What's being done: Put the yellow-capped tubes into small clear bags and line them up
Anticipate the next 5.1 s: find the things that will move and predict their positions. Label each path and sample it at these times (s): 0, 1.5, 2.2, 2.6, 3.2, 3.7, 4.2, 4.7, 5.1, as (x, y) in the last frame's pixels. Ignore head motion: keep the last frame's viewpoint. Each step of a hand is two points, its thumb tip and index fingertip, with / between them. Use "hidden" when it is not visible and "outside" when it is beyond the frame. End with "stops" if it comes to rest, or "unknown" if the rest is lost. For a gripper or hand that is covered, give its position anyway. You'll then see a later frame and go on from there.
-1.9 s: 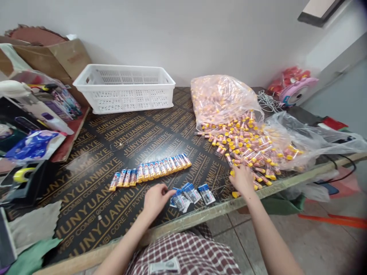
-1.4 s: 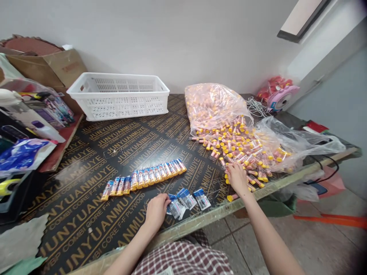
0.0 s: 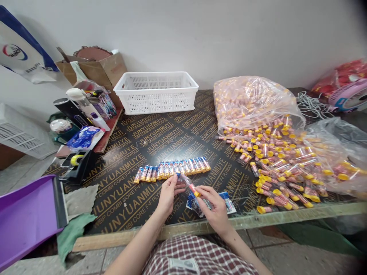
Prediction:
yellow-capped pink tube: (192, 188) (197, 202) (152, 171) (155, 172) stops
small clear bag with blue top: (185, 180) (196, 198) (152, 169) (155, 170) stops
yellow-capped pink tube: (264, 209) (264, 209) (263, 209) (262, 208) (262, 196) (200, 187) (193, 188) (193, 198) (195, 200)
small clear bag with blue top: hidden hidden (197, 204) (197, 204) (196, 201) (181, 181) (183, 182) (192, 194) (194, 196)
left hand: (179, 175)/(182, 179) (201, 198)/(200, 202) (160, 165)/(154, 168) (192, 196)/(189, 198) (191, 192)/(186, 192) (179, 177)/(178, 178) (177, 176)/(179, 181) (194, 191)/(196, 193) (198, 195)/(198, 196)
right hand: (200, 198)/(195, 190) (201, 212)/(196, 184) (234, 192)/(233, 181) (266, 209)/(259, 206) (262, 199)/(259, 202) (211, 191)/(206, 189) (206, 193)/(200, 191) (199, 206)/(197, 179) (199, 211)/(195, 183)

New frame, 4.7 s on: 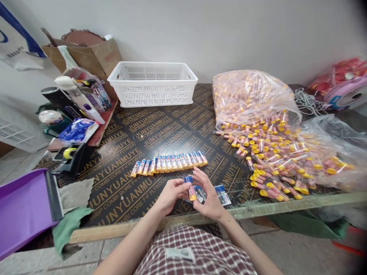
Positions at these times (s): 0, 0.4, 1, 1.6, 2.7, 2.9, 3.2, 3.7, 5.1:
yellow-capped pink tube: (191, 191) (192, 193) (193, 193) (144, 165) hidden hidden hidden hidden hidden
small clear bag with blue top: (190, 187) (191, 189) (192, 189) (145, 163) hidden hidden hidden hidden hidden
yellow-capped pink tube: hidden hidden hidden hidden (241, 179) (226, 178) (219, 172) (196, 178) (193, 194)
small clear bag with blue top: hidden hidden hidden (193, 196) (195, 197) (195, 196) (184, 180) (179, 173) (192, 190)
left hand: (192, 184)/(194, 186) (195, 188)/(195, 189) (195, 187)/(194, 189) (152, 161)/(147, 162) (187, 193)/(188, 194) (188, 193)/(186, 195) (184, 182)/(179, 177) (173, 169)/(173, 173) (195, 187)/(194, 190)
right hand: (196, 199)/(195, 173) (196, 203)/(193, 177) (196, 203)/(193, 176) (207, 189)/(213, 167) (243, 182)/(237, 177) (229, 181)/(223, 178) (218, 174)/(215, 168) (203, 187)/(200, 178) (197, 205)/(194, 178)

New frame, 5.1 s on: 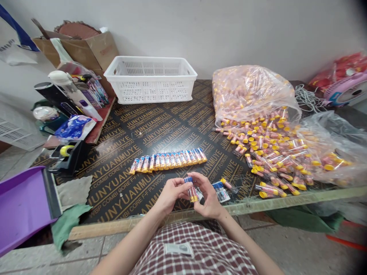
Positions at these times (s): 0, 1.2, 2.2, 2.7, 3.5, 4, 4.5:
yellow-capped pink tube: (192, 191) (138, 163) hidden hidden hidden hidden hidden
small clear bag with blue top: (190, 187) (138, 160) hidden hidden hidden hidden hidden
yellow-capped pink tube: (228, 186) hidden (227, 180) (213, 172) (186, 178) (191, 193) (192, 193)
small clear bag with blue top: hidden (194, 194) (191, 192) (183, 174) (182, 174) (190, 189) (190, 189)
left hand: (194, 184)/(193, 187) (143, 158)/(138, 162) (183, 186)/(183, 187) (184, 177)/(179, 175) (176, 167)/(178, 170) (192, 184)/(194, 185) (195, 187)/(195, 187)
right hand: (196, 202)/(193, 175) (209, 183)/(214, 164) (223, 180)/(221, 176) (217, 173)/(216, 168) (196, 190)/(191, 183) (196, 202)/(191, 174) (197, 204)/(191, 176)

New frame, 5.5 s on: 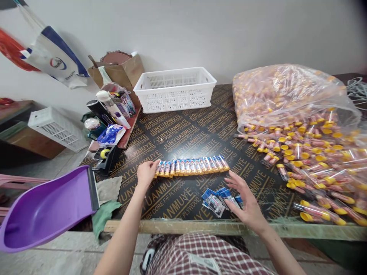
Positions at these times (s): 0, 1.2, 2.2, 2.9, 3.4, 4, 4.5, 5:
yellow-capped pink tube: hidden (304, 210) (230, 200) (218, 199) (218, 200) (217, 201) (216, 201) (213, 203)
small clear bag with blue top: (214, 203) (215, 204) (205, 178) (209, 187) (207, 187) (207, 188) (205, 189) (201, 182)
left hand: (159, 160)/(156, 168) (207, 196)/(206, 199) (202, 176)/(200, 176) (203, 178)/(203, 183) (199, 176)/(199, 183) (199, 178)/(200, 186) (197, 178)/(198, 186) (208, 187)/(201, 178)
right hand: (227, 197)/(231, 175) (302, 210)/(294, 200) (225, 186)/(222, 171) (211, 200)/(217, 171) (210, 199)/(218, 171) (210, 200)/(217, 172) (209, 201)/(215, 173) (208, 208)/(220, 175)

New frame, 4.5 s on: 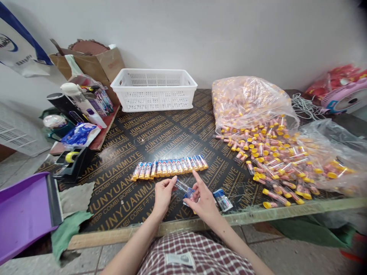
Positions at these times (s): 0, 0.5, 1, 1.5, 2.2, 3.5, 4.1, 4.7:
yellow-capped pink tube: (195, 198) (192, 200) (198, 190) (196, 185) (191, 194) (195, 200) (202, 160) (203, 162)
small clear bag with blue top: (183, 187) (180, 181) (179, 183) (178, 180) (189, 189) (194, 196) (201, 158) (202, 160)
left hand: (177, 177)/(178, 185) (187, 186)/(181, 177) (180, 180)/(179, 181) (175, 175)/(176, 180) (192, 187)/(193, 187) (200, 197)/(196, 197) (189, 198)/(184, 197) (185, 194)/(186, 198)
right hand: (188, 199)/(194, 171) (188, 205)/(198, 173) (197, 190)/(199, 183) (203, 194)/(199, 185) (199, 200)/(197, 180) (200, 212)/(197, 183) (205, 166)/(199, 149) (236, 150)/(240, 146)

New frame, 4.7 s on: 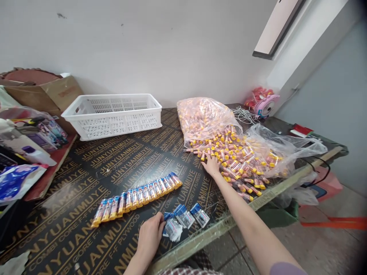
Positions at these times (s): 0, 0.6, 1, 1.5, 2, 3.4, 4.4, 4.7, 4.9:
yellow-capped pink tube: (205, 159) (201, 184) (199, 184) (166, 211) (163, 218) (169, 225) hidden hidden hidden
small clear bag with blue top: (171, 226) (165, 217) (157, 211) (151, 207) (159, 211) (168, 220) hidden hidden hidden
yellow-capped pink tube: hidden (207, 181) (207, 181) (207, 181) (207, 181) (207, 181) (210, 175) (209, 176) (200, 186)
left hand: (161, 221)/(164, 225) (164, 216)/(161, 212) (153, 205)/(153, 208) (143, 200)/(145, 205) (160, 207)/(160, 205) (172, 221)/(169, 223) (167, 222)/(165, 223) (164, 221)/(166, 222) (164, 220)/(163, 222)
right hand: (204, 160)/(207, 155) (202, 189)/(198, 183) (196, 186)/(193, 177) (175, 219)/(170, 213) (173, 224)/(168, 208) (177, 239)/(168, 206) (200, 173)/(202, 163) (209, 180)/(207, 168) (194, 188)/(193, 183)

